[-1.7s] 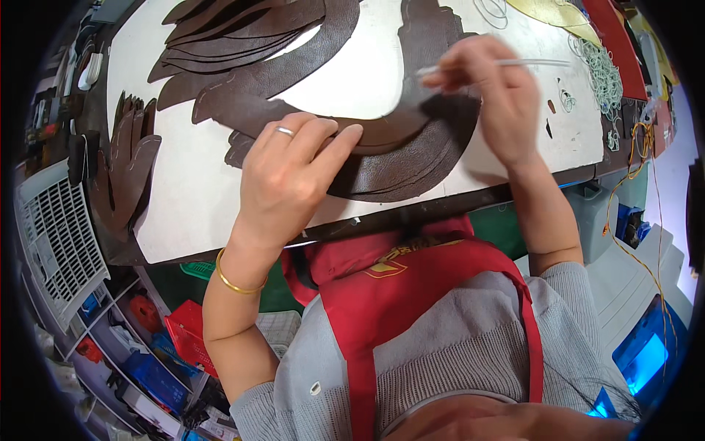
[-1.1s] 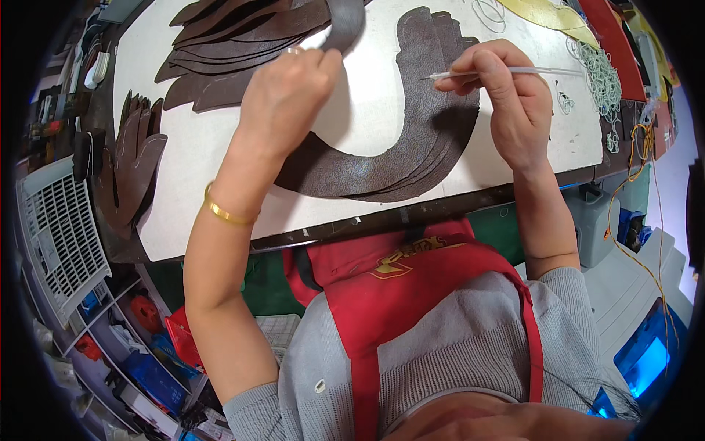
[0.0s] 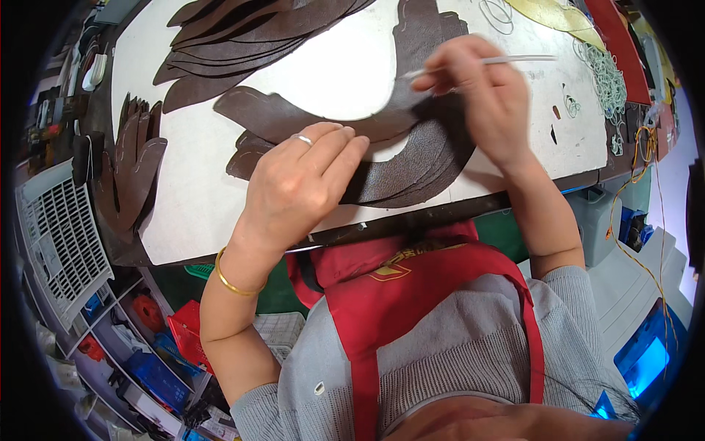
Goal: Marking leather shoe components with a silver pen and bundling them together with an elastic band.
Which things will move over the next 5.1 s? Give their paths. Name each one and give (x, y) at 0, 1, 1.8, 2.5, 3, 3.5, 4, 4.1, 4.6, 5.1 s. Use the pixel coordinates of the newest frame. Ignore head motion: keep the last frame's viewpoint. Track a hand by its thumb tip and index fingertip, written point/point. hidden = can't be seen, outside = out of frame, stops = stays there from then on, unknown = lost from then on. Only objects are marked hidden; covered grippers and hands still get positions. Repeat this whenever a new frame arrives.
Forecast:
silver marking pen: (480, 62) (426, 81) (461, 56) (418, 106) (435, 93) (505, 60) (475, 51) (431, 73) (401, 99) (441, 60)
curved brown leather piece: (372, 129) (383, 191) (383, 191) hidden hidden hidden hidden hidden hidden hidden
curved brown leather piece: hidden (367, 118) (366, 117) (387, 191) (387, 191) hidden hidden hidden hidden hidden
curved brown leather piece: hidden (290, 43) (290, 43) (368, 140) (370, 140) (378, 185) stops
curved brown leather piece: hidden hidden hidden (289, 43) (289, 43) (306, 31) (362, 112) (358, 124) (354, 126) (357, 117)
left hand: (341, 164)/(355, 140) (341, 150)/(356, 128) (337, 145)/(352, 122) (348, 168)/(357, 149) (344, 164)/(355, 144) (301, 64)/(307, 43) (331, 135)/(346, 116) (341, 157)/(355, 136) (344, 160)/(354, 138) (335, 152)/(348, 130)
right hand: (455, 54)/(428, 67) (388, 89)/(388, 98) (422, 53)/(406, 61) (384, 116)/(389, 117) (388, 107)/(391, 110) (498, 42)/(457, 57) (433, 47)/(414, 60) (392, 77)/(389, 91) (363, 110)/(372, 108) (401, 63)/(387, 73)

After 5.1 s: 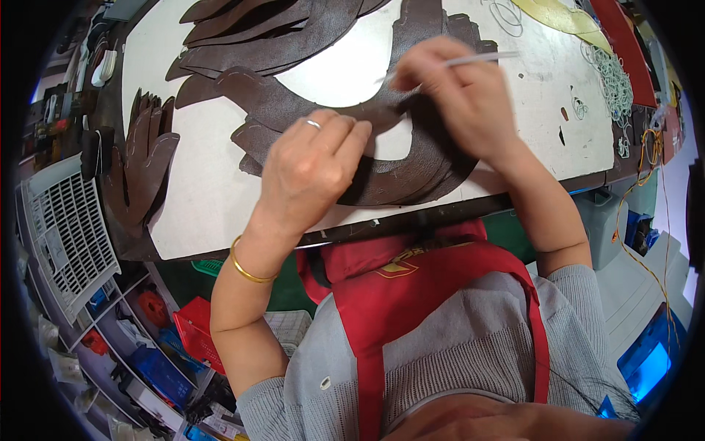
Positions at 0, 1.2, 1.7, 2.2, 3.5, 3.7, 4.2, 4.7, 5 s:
silver marking pen: (454, 62) (415, 89) (409, 106) (530, 43) (402, 98) (412, 83) (511, 46) (502, 42) (415, 71)
curved brown leather piece: (371, 115) (388, 177) (388, 177) hidden hidden hidden hidden hidden hidden
curved brown leather piece: (306, 43) (367, 122) (363, 121) (388, 170) (388, 170) (388, 170) hidden hidden hidden
curved brown leather piece: hidden (302, 47) (302, 47) (302, 47) (360, 120) (363, 118) (378, 205) stops
curved brown leather piece: hidden hidden hidden hidden hidden hidden (316, 1) (347, 61) (364, 113)
left hand: (350, 149)/(363, 128) (351, 154)/(364, 134) (352, 154)/(362, 133) (332, 136)/(343, 116) (355, 155)/(364, 138) (351, 152)/(362, 136) (300, 40)/(308, 20) (304, 82)/(328, 64) (329, 145)/(352, 120)
right hand: (416, 63)/(402, 72) (380, 98)/(386, 101) (372, 111)/(383, 107) (532, 31)/(488, 31) (370, 105)/(381, 101) (379, 90)/(382, 91) (494, 28)/(450, 45) (467, 27)/(431, 42) (378, 80)/(384, 93)

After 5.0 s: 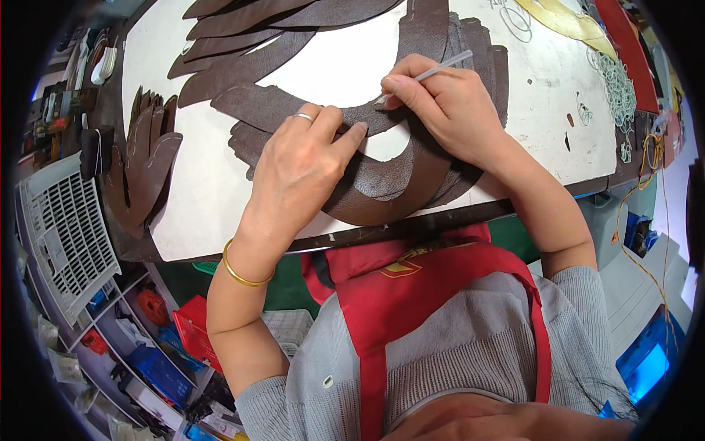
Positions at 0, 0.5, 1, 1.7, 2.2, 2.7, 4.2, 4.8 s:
silver marking pen: (425, 75) (410, 96) (524, 39) (525, 49) (395, 67) (381, 81) (409, 51) (400, 65)
curved brown leather piece: (371, 116) (368, 118) (389, 82) (380, 180) (380, 180) (380, 180) hidden hidden
curved brown leather piece: hidden hidden hidden (355, 55) (349, 108) (345, 109) (383, 173) (383, 173)
left hand: (337, 149)/(360, 124) (336, 150)/(359, 124) (311, 118)/(343, 91) (304, 76)/(322, 61) (322, 146)/(333, 125) (322, 145)/(329, 126) (333, 136)/(346, 117) (331, 140)/(347, 114)
right hand: (388, 84)/(392, 97) (375, 100)/(386, 96) (523, 26)/(482, 30) (496, 32)/(460, 44) (359, 79)/(369, 86) (351, 88)/(364, 87) (374, 60)/(380, 71) (369, 73)/(384, 75)

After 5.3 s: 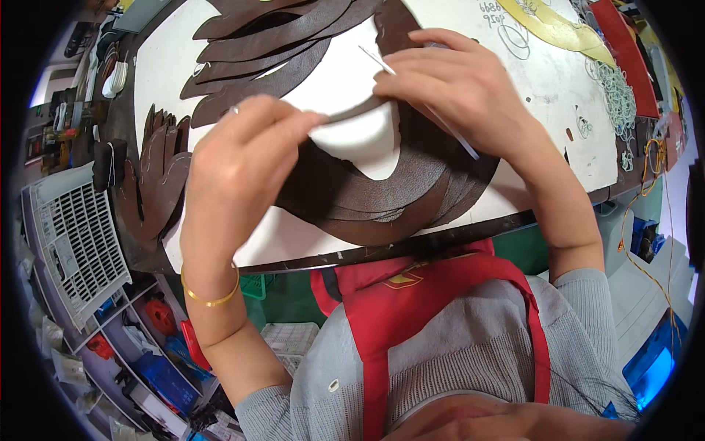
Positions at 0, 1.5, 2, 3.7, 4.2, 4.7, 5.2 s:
silver marking pen: (423, 104) (393, 101) (396, 97) (359, 115) (388, 52) (381, 102) (420, 120)
curved brown leather piece: (358, 110) (385, 207) (385, 207) hidden hidden hidden hidden
curved brown leather piece: hidden (357, 132) (355, 122) (373, 194) (373, 194) (373, 194) hidden
curved brown leather piece: hidden hidden hidden (341, 151) (344, 143) (316, 150) (383, 197)
left hand: (292, 150)/(320, 123) (330, 162)/(341, 141) (307, 144)/(327, 124) (335, 195)/(340, 179) (331, 194)/(342, 172) (268, 187)/(276, 165) (313, 56)/(321, 40)
right hand: (409, 107)/(393, 92) (361, 114)/(371, 110) (380, 102)/(371, 86) (328, 137)/(340, 127) (354, 73)/(356, 85) (371, 100)/(353, 91) (404, 133)/(400, 113)

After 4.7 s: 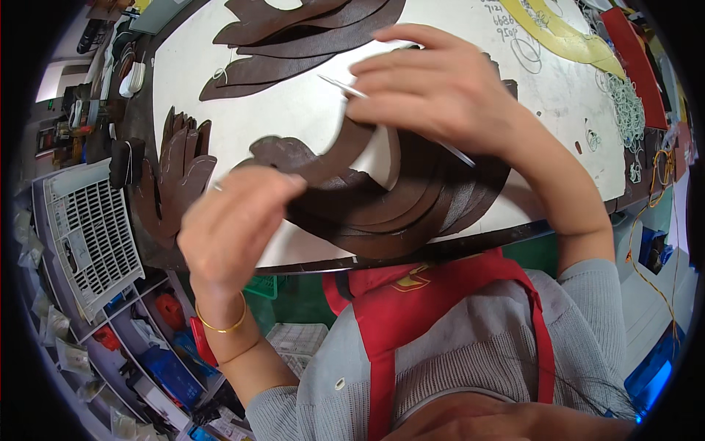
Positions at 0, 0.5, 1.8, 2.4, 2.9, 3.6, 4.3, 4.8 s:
silver marking pen: (399, 116) (434, 132) (431, 109) (439, 73) (467, 88) (447, 78) (440, 111) (452, 101)
curved brown leather piece: (336, 160) (398, 205) (408, 215) (408, 215) hidden hidden hidden hidden
curved brown leather piece: hidden (336, 21) (388, 126) (375, 68) (410, 214) stops
curved brown leather piece: hidden hidden hidden hidden (340, 34) (395, 136) (396, 136) (392, 125)
left hand: (290, 194)/(299, 174) (332, 65)/(339, 50) (357, 154)/(368, 133) (315, 88)/(340, 67) (322, 66)/(330, 49) (370, 170)/(386, 149) (377, 171)/(392, 150) (364, 164)/(382, 140)
right hand: (389, 114)/(372, 105) (419, 144)/(415, 125) (396, 111)/(405, 108) (422, 74)/(409, 61) (425, 84)/(416, 70) (417, 75)/(416, 98) (403, 115)/(413, 115) (423, 110)/(419, 91)

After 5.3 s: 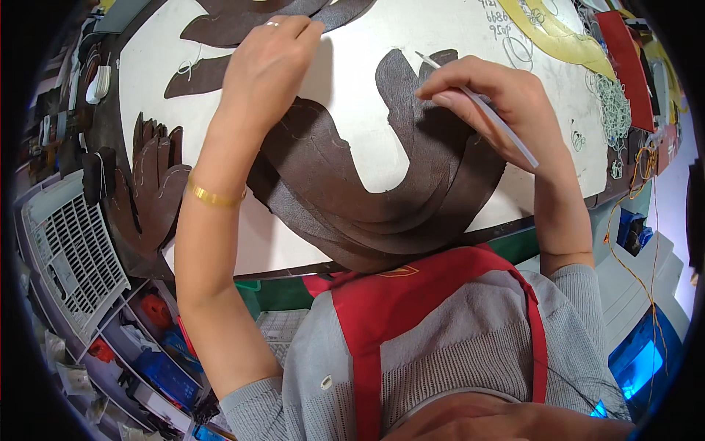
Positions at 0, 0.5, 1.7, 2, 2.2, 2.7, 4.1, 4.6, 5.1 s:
silver marking pen: (480, 105) (430, 42) (422, 96) (474, 91) (482, 58) (391, 55) (472, 5) (410, 27) (380, 58)
curved brown leather piece: (325, 18) (366, 96) (366, 110) (386, 192) (386, 192) (386, 192) hidden hidden hidden
curved brown leather piece: hidden (295, 11) (295, 11) (291, 13) (295, 8) (351, 95) (384, 191) stops
curved brown leather piece: hidden hidden hidden hidden hidden (254, 17) outside (353, 84) (344, 90)
left hand: (302, 52)/(312, 41) (334, 131)/(346, 114) (309, 155)/(343, 131) (278, 38)/(291, 14) (277, 30)/(289, 15) (331, 115)/(336, 101) (268, 17)/outside (328, 126)/(343, 104) (329, 129)/(341, 108)
right hand: (434, 112)/(431, 100) (395, 49)/(392, 64) (405, 108)/(396, 84) (430, 108)/(424, 89) (434, 47)/(415, 48) (362, 67)/(364, 74) outside/(423, 6) (376, 31)/(373, 50) (355, 67)/(361, 68)

